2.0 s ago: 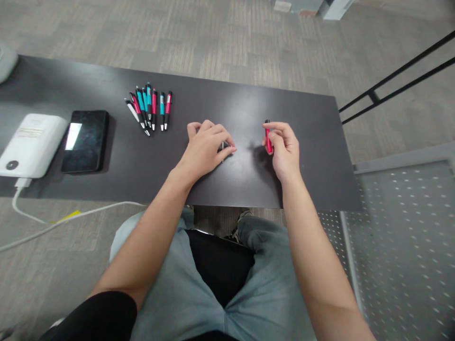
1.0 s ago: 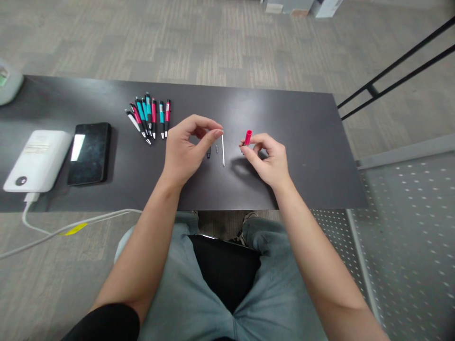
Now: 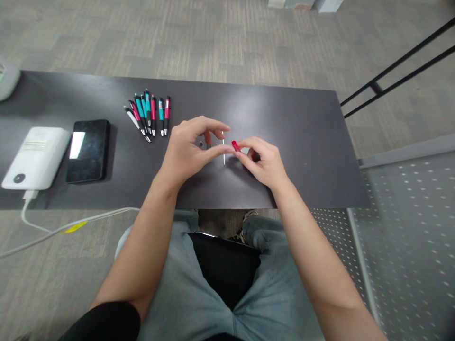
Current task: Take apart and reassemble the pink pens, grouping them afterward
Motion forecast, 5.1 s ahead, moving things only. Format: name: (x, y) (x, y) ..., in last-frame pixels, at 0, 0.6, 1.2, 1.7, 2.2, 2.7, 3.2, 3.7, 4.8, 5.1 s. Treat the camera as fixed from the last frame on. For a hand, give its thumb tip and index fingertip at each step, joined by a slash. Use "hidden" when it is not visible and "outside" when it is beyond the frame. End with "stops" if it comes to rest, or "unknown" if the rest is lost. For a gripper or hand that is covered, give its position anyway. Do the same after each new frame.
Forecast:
pink pen (barrel): (237, 147) (248, 136) (259, 125) (241, 143) (237, 147) (237, 151) (248, 136) (245, 137) (237, 146) (236, 145)
white ink refill: (224, 148) (224, 148) (225, 127) (209, 131) (219, 142) (230, 128) (242, 115) (238, 117) (219, 131) (221, 133)
small pen spring: (217, 148) (217, 148) (217, 148) (217, 148) (217, 148) hidden hidden hidden (209, 122) (218, 129)
left hand: (234, 143)/(225, 134) (228, 154)/(222, 152) (212, 139)/(208, 142) (195, 128)/(194, 129) (221, 140)/(220, 145) (224, 142)/(222, 150) (216, 152)/(216, 141) (217, 151)/(220, 151) (216, 119)/(205, 119) (223, 127)/(213, 124)
right hand: (233, 154)/(231, 152) (240, 144)/(243, 141) (251, 136)/(252, 133) (236, 148)/(237, 148) (233, 152)/(231, 150) (231, 155)/(229, 151) (242, 144)/(242, 140) (241, 146)/(241, 143) (234, 152)/(233, 152) (233, 152)/(233, 151)

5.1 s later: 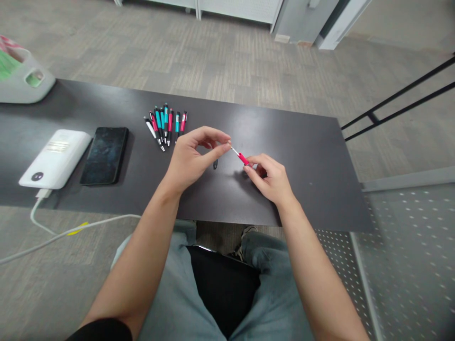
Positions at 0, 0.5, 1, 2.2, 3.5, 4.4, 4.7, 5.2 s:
pink pen (barrel): (245, 161) (248, 160) (249, 160) (247, 161) (249, 160) stops
black pen grip section: (215, 164) (215, 164) (220, 160) (209, 132) (235, 150) (242, 156) stops
left hand: (236, 145)/(227, 141) (224, 152)/(224, 143) (220, 167)/(217, 157) (214, 130)/(204, 121) (243, 152)/(221, 143) (247, 162)/(225, 151) (248, 163)/(227, 153) (250, 165)/(232, 156)
right hand: (242, 167)/(242, 166) (244, 167)/(243, 165) (246, 167)/(245, 167) (244, 168)/(243, 168) (248, 164)/(244, 164) (255, 160)/(252, 168) (249, 165)/(251, 166) (253, 162)/(247, 172)

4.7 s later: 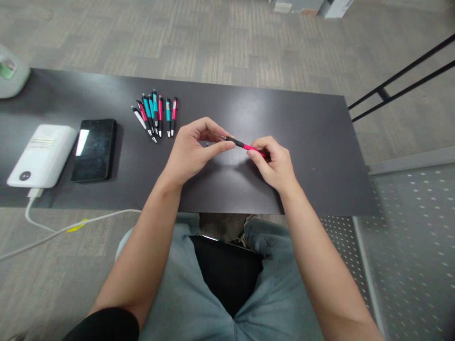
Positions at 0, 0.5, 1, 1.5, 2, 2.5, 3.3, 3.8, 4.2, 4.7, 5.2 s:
left hand: (245, 150)/(223, 141) (248, 152)/(228, 143) (248, 147)/(231, 141) (250, 143)/(234, 140) (250, 139)/(232, 139) (250, 141)/(229, 141) (224, 142)/(216, 139) (238, 145)/(222, 138) (240, 148)/(223, 138) (241, 150)/(226, 140) (241, 149)/(226, 141)

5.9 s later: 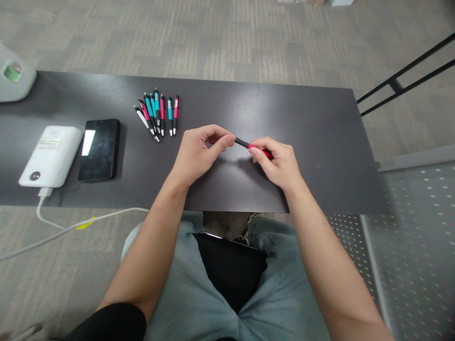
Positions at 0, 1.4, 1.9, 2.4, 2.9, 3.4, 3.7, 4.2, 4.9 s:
pink pen (barrel): (256, 148) (250, 150) (265, 137) (278, 139) (280, 140) (295, 137) (308, 117) (296, 113) (300, 111)
black pen grip section: (242, 142) (241, 146) (245, 142) (264, 151) (266, 153) (280, 150) (305, 130) (297, 123) (300, 122)
silver pen tip cone: hidden hidden hidden (255, 159) (258, 161) (271, 158) (303, 138) (297, 130) (301, 130)
left hand: (247, 134)/(231, 146) (248, 137)/(227, 150) (244, 147)/(232, 153) (232, 131)/(226, 142) (232, 143)/(227, 148) (228, 142)/(227, 150) (228, 139)/(227, 150) (229, 139)/(229, 148) (189, 127)/(189, 119)
right hand: (247, 149)/(247, 153) (246, 149)/(244, 157) (270, 131)/(274, 123) (284, 122)/(285, 109) (282, 122)/(285, 108) (299, 123)/(298, 122) (306, 107)/(311, 105) (292, 108)/(297, 106) (311, 99)/(317, 106)

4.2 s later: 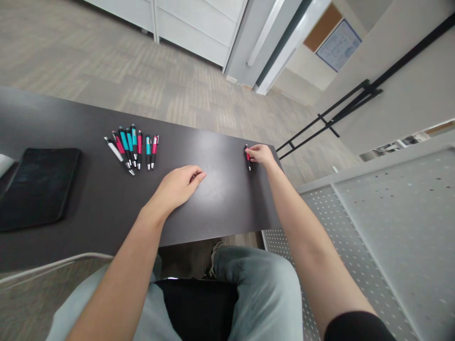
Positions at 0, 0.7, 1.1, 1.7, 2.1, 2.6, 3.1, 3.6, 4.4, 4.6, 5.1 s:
pink pen with black grip: (139, 148) (139, 148) (139, 148) (139, 148) (139, 148) (153, 138) (237, 174) (265, 184) (245, 175) (234, 179) (227, 179)
pink pen with black grip: (154, 150) (154, 150) (163, 150) (164, 154) stops
teal pen with black grip: (148, 151) (148, 151) (148, 151) (148, 151) (148, 151) (158, 151) stops
left hand: (206, 174)/(203, 181) (166, 161)/(167, 155) (161, 161)/(157, 157) (140, 153)/(143, 154) (137, 154)/(136, 151) (141, 147)/(142, 151) (226, 180)/(225, 179) (234, 201)/(230, 189) (233, 175)/(226, 174) (230, 165)/(217, 168) (221, 158)/(217, 165)
right hand: (244, 152)/(248, 152) (255, 149)/(259, 154) (261, 167)/(266, 165) (259, 165)/(260, 167) (256, 166)/(258, 167) (256, 168)/(259, 165) (261, 165)/(239, 163) (284, 167)/(269, 183) (257, 166)/(249, 174) (234, 178)/(227, 180) (225, 180)/(217, 189)

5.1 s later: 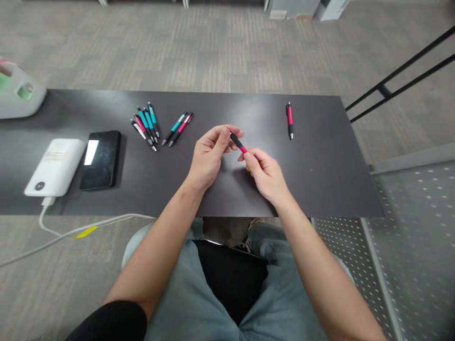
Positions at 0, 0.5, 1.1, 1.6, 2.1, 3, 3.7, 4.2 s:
pink pen with black grip: (244, 150) (246, 151) (248, 154) (245, 151) (253, 149) (247, 153) (248, 157) (244, 153)
left hand: (234, 122)/(235, 133) (225, 121)/(231, 132) (237, 126)/(227, 141) (240, 131)/(228, 142) (221, 132)/(219, 131) (235, 152)/(232, 138) (250, 158)/(245, 151) (247, 138)/(244, 141)
right hand: (241, 151)/(238, 163) (238, 153)/(238, 157) (238, 156)/(242, 156) (241, 153)/(241, 158) (246, 151)/(246, 152) (244, 155)/(240, 158) (245, 158)/(241, 168) (243, 149)/(234, 163)

